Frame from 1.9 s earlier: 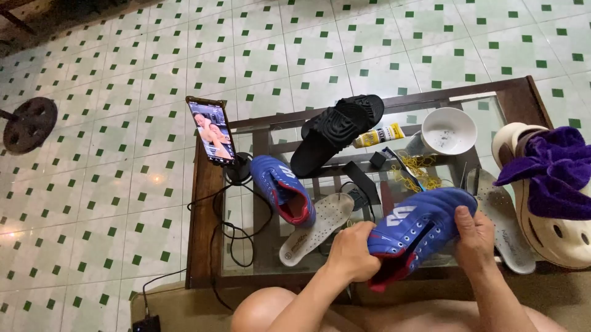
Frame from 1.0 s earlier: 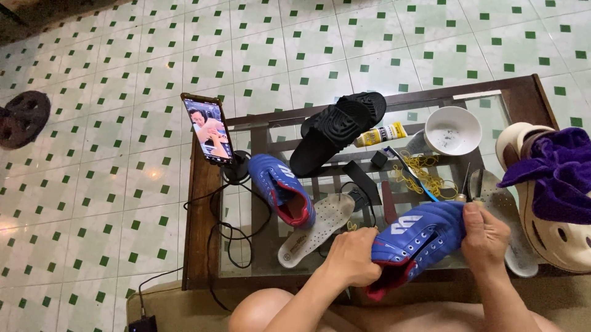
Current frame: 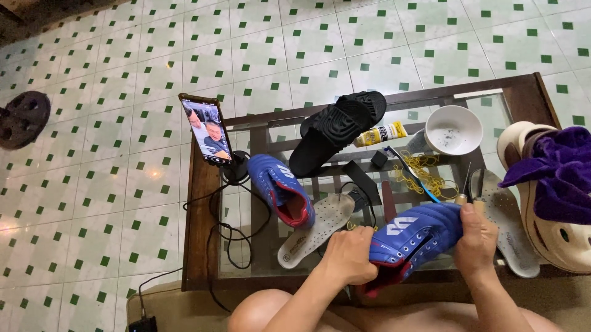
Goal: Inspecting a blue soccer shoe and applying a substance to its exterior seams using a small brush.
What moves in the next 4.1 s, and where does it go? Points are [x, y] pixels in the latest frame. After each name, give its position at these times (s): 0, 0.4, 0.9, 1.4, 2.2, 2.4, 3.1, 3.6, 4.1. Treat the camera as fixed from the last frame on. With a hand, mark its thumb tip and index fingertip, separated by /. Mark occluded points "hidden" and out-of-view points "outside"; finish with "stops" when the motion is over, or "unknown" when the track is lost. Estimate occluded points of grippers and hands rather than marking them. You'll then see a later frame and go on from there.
blue soccer shoe with red lining: [416, 242] [415, 241] [415, 240] [415, 240] [415, 240] [415, 240] [402, 221] [396, 225] [384, 224]
left hand: [366, 264]/[366, 246] [367, 265]/[367, 247] [367, 266]/[366, 248] [369, 264]/[367, 247] [368, 265]/[368, 246] [370, 266]/[368, 246] [353, 238]/[353, 209] [361, 233]/[352, 203] [356, 229]/[342, 192]
right hand: [467, 206]/[460, 223] [466, 204]/[459, 223] [465, 204]/[454, 222] [464, 204]/[452, 222] [462, 203]/[456, 222] [462, 202]/[449, 217] [460, 206]/[453, 201] [446, 212]/[443, 216] [424, 220]/[425, 229]

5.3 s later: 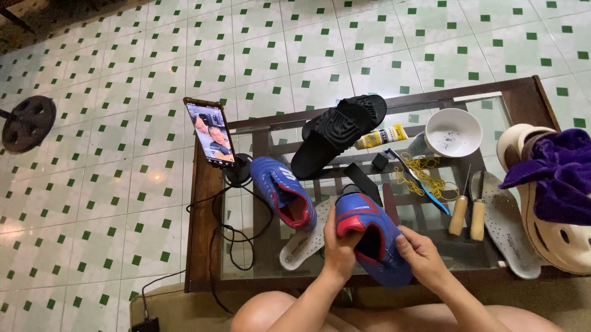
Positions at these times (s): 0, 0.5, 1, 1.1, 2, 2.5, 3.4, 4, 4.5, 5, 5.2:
blue soccer shoe with red lining: [373, 236] [372, 236] [372, 236] [372, 236] [372, 236] [372, 236] [354, 224] [355, 223] [350, 221] [354, 221] [364, 209]
left hand: [364, 222]/[357, 211] [364, 222]/[356, 210] [363, 222]/[356, 212] [363, 223]/[357, 210] [363, 222]/[357, 212] [364, 222]/[357, 212] [326, 218]/[320, 208] [322, 223]/[322, 213] [320, 218]/[320, 206] [319, 217]/[319, 203] [346, 222]/[338, 195]
right hand: [397, 238]/[385, 244] [395, 238]/[384, 247] [393, 239]/[386, 249] [394, 238]/[384, 248] [391, 239]/[384, 248] [392, 240]/[386, 250] [394, 236]/[382, 235] [401, 231]/[391, 235] [401, 231]/[396, 250] [397, 237]/[402, 258] [404, 232]/[396, 259]

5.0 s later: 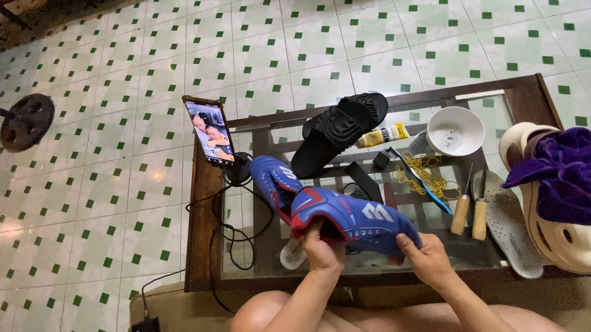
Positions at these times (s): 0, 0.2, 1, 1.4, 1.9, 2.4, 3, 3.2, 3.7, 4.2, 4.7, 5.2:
blue soccer shoe with red lining: [355, 221] [365, 209] stops
left hand: [319, 217]/[320, 203] [347, 223]/[339, 195] [374, 230]/[348, 195] stops
right hand: [398, 237]/[403, 259] [406, 232]/[397, 259] [388, 248]/[385, 263] [387, 249]/[392, 269] [387, 250]/[403, 267] [385, 250]/[403, 265] [385, 251]/[403, 265] [385, 251]/[405, 264] [385, 251]/[403, 264] stops

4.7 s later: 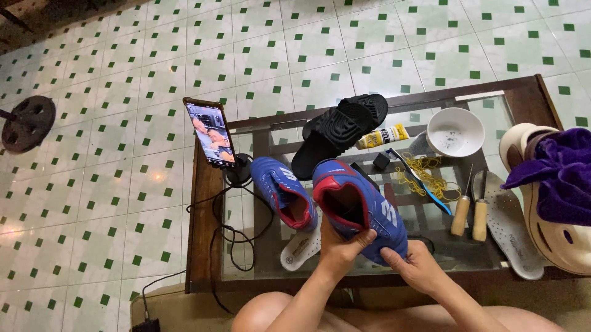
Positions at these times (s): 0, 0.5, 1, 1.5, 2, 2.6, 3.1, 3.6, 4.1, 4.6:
blue soccer shoe with red lining: [364, 210] [363, 210] [363, 210] [364, 210] [364, 210] [364, 210] [364, 210] [366, 208] [368, 206] [376, 212]
left hand: [375, 230]/[348, 195] [374, 230]/[347, 196] [374, 230]/[347, 195] [374, 230]/[347, 195] [374, 231]/[345, 196] [374, 231]/[347, 195] [374, 231]/[347, 195] [382, 234]/[366, 212] [384, 233]/[373, 218] [393, 242]/[383, 233]
right hand: [384, 251]/[403, 265] [385, 251]/[400, 265] [384, 251]/[402, 266] [384, 251]/[401, 265] [384, 251]/[404, 265] [384, 251]/[402, 264] [383, 252]/[403, 265] [389, 250]/[394, 271] [401, 241]/[398, 266] [407, 241]/[421, 260]

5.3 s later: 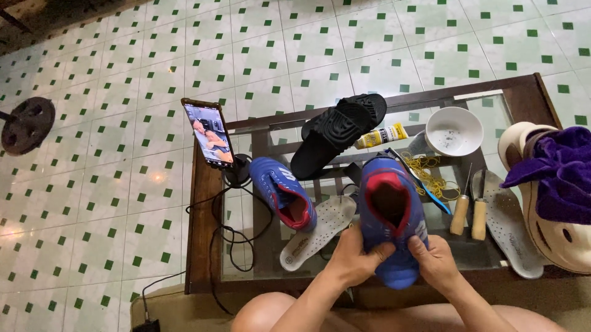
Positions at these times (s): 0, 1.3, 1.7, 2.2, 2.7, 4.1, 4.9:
blue soccer shoe with red lining: [392, 219] [397, 243] [395, 242] [395, 241] [396, 241] [379, 229] [378, 228]
left hand: [392, 242]/[385, 229] [402, 250]/[391, 240] [404, 247]/[391, 231] [405, 248]/[392, 230] [404, 248]/[391, 230] [376, 231]/[373, 217] [376, 232]/[374, 212]
right hand: [413, 240]/[418, 259] [415, 246]/[421, 260] [414, 247]/[413, 257] [413, 246]/[413, 258] [414, 246]/[416, 257] [392, 266]/[379, 252] [383, 266]/[373, 249]

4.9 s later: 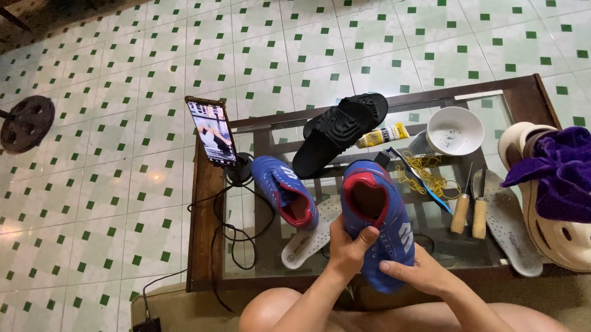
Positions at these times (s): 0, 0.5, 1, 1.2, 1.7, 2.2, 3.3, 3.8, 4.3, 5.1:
blue soccer shoe with red lining: [379, 225] [379, 222] [394, 206] [391, 201] [393, 195] [423, 227] [425, 229] [417, 232] [396, 225] [397, 224]
left hand: [376, 229]/[374, 209] [374, 230]/[375, 220] [395, 242]/[386, 245] [397, 236]/[383, 242] [394, 236]/[391, 230] [400, 264]/[398, 258] [391, 246]/[377, 244] [393, 252]/[386, 238] [380, 236]/[370, 235] [385, 241]/[372, 238]
right hand: [383, 263]/[373, 246] [384, 269]/[376, 259] [390, 261]/[384, 253] [389, 263]/[386, 280] [393, 261]/[390, 271] [445, 235]/[423, 202] [444, 222]/[441, 191] [429, 226]/[431, 196] [417, 252]/[401, 224] [397, 249]/[400, 255]

